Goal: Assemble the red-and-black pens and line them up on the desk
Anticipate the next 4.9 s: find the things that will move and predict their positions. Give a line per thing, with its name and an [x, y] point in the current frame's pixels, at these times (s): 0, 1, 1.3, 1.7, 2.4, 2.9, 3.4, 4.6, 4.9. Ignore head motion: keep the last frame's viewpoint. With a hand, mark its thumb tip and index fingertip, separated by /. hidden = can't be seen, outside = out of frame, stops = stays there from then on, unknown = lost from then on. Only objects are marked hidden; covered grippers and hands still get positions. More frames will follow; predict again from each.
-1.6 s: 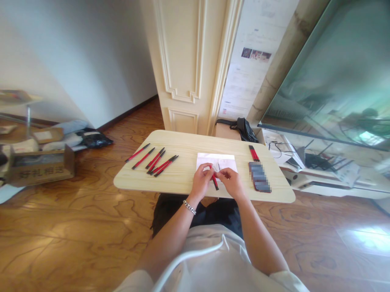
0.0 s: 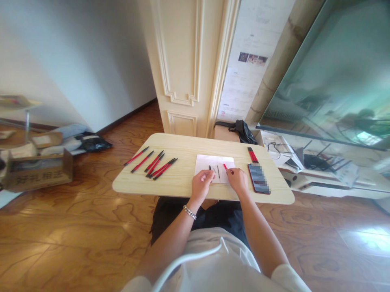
red-and-black pen (barrel): [226, 169] [227, 171] [228, 170] [231, 165] [206, 173] stops
left hand: [214, 173]/[215, 174] [211, 175]/[211, 177] [213, 176]/[212, 177] [212, 174]/[212, 173] [208, 171]/[210, 166] [211, 171]/[214, 168] stops
right hand: [228, 170]/[229, 174] [226, 173]/[229, 175] [229, 172]/[230, 175] [234, 169]/[231, 171] [228, 168]/[225, 167] [224, 171]/[221, 172] [220, 165]/[218, 162] [223, 169]/[221, 169] [218, 170]/[221, 173]

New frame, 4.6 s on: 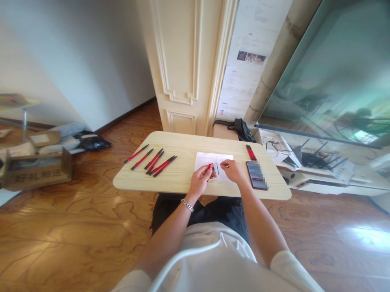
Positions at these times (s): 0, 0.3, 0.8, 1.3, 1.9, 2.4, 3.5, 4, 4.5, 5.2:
thin ink refill: [218, 169] [218, 167] [222, 158] [219, 154] [215, 160] [215, 161] [209, 159] [209, 158] [210, 158] [213, 159]
right hand: [222, 166]/[219, 166] [217, 168]/[220, 170] [221, 158]/[219, 157] [220, 153]/[219, 152] [212, 164]/[213, 167] [213, 166]/[213, 168] [214, 165]/[213, 165] [216, 165]/[217, 165] [221, 167]/[218, 167] [217, 151]/[215, 150]

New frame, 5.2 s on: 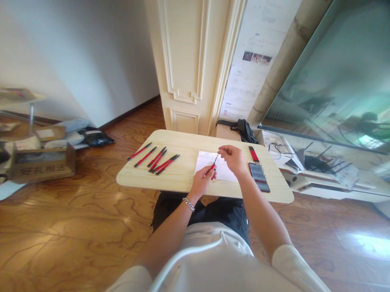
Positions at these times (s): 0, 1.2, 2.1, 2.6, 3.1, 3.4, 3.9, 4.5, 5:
black pen grip tip: hidden [222, 155] [219, 151] [219, 150] [220, 150] [220, 151] [216, 161] stops
right hand: [220, 151]/[219, 150] [223, 151]/[223, 147] [221, 146]/[222, 142] [222, 146]/[223, 142] [222, 146]/[223, 142] [222, 146]/[223, 142] [217, 157]/[216, 154] [218, 156]/[218, 157] [218, 157]/[215, 158]

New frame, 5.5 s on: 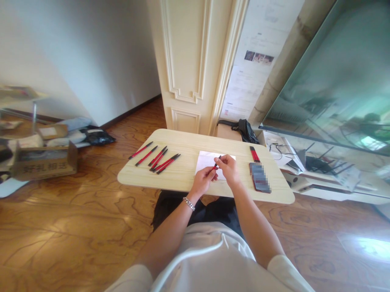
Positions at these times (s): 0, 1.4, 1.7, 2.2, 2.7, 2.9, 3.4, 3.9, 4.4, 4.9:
red-and-black pen (barrel): [213, 169] [214, 169] [214, 170] [214, 171] [210, 168] [208, 168] [233, 165] [241, 172] [241, 173] [234, 164]
black pen grip tip: [218, 161] [217, 164] [217, 164] [218, 165] [205, 158] [197, 163] [223, 167] [232, 178] [233, 179] [226, 167]
left hand: [216, 170]/[219, 170] [217, 170]/[220, 171] [217, 171]/[220, 173] [219, 173]/[220, 176] [213, 169]/[214, 168] [211, 169]/[210, 168] [218, 175]/[218, 171] [220, 179]/[223, 179] [204, 171]/[206, 169] [209, 176]/[210, 174]
right hand: [217, 158]/[218, 160] [220, 157]/[216, 158] [219, 157]/[216, 159] [219, 158]/[221, 164] [220, 164]/[218, 166] [218, 173]/[218, 173] [251, 160]/[243, 162] [254, 162]/[251, 166] [255, 161]/[250, 165] [250, 154]/[238, 160]

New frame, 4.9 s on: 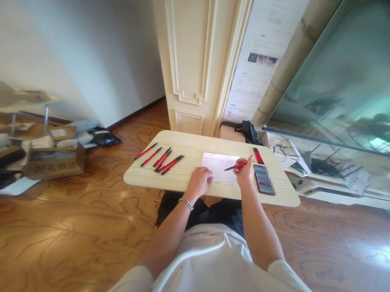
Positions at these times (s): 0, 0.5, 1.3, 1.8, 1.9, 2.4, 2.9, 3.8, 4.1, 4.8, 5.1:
red-and-black pen (barrel): [237, 165] [229, 164] [228, 167] [239, 167] [241, 167] [244, 169] [240, 167] [229, 167] [231, 166] [253, 153] [253, 153]
black pen grip tip: [229, 169] [219, 165] [218, 168] [229, 170] [231, 171] [234, 176] [232, 172] [219, 156] [224, 153] [251, 148] [251, 149]
left hand: [212, 177]/[214, 175] [213, 177]/[214, 173] [213, 176]/[214, 173] [213, 177]/[213, 173] [213, 177]/[213, 173] [213, 177]/[214, 173] [214, 176]/[215, 173] [227, 158]/[223, 162] [231, 157]/[228, 161] [218, 167]/[216, 166] [212, 169]/[211, 168]
right hand: [253, 155]/[241, 161] [229, 159]/[226, 164] [222, 167]/[221, 170] [238, 158]/[235, 164] [241, 157]/[239, 160] [259, 161]/[249, 168] [254, 159]/[252, 159] [234, 175]/[232, 172] [236, 173]/[234, 170] [255, 157]/[255, 158] [255, 157]/[256, 158]

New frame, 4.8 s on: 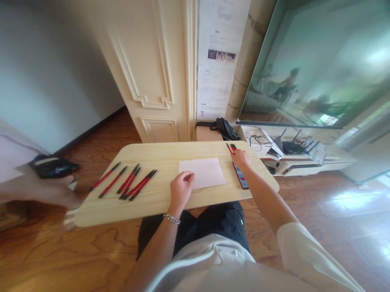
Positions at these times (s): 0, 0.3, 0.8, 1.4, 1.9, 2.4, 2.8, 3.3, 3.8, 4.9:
red-and-black pen: [143, 185] [143, 185] [143, 185] [143, 185] [143, 185] [143, 185] [180, 172] [206, 176] [204, 181] [200, 181]
left hand: [196, 176]/[194, 175] [190, 179]/[189, 178] [191, 179]/[190, 179] [190, 179]/[190, 179] [155, 184]/[157, 183] [145, 188]/[144, 190] [180, 175]/[181, 177] [203, 179]/[205, 180] [192, 182]/[194, 182] [201, 177]/[203, 178]
right hand: [233, 154]/[233, 155] [234, 154]/[234, 154] [235, 155]/[236, 154] [233, 153]/[234, 153] [205, 178]/[204, 179] [204, 180]/[203, 180] [205, 178]/[203, 179] [205, 173]/[204, 174] [203, 177]/[203, 177] [201, 169]/[198, 173]

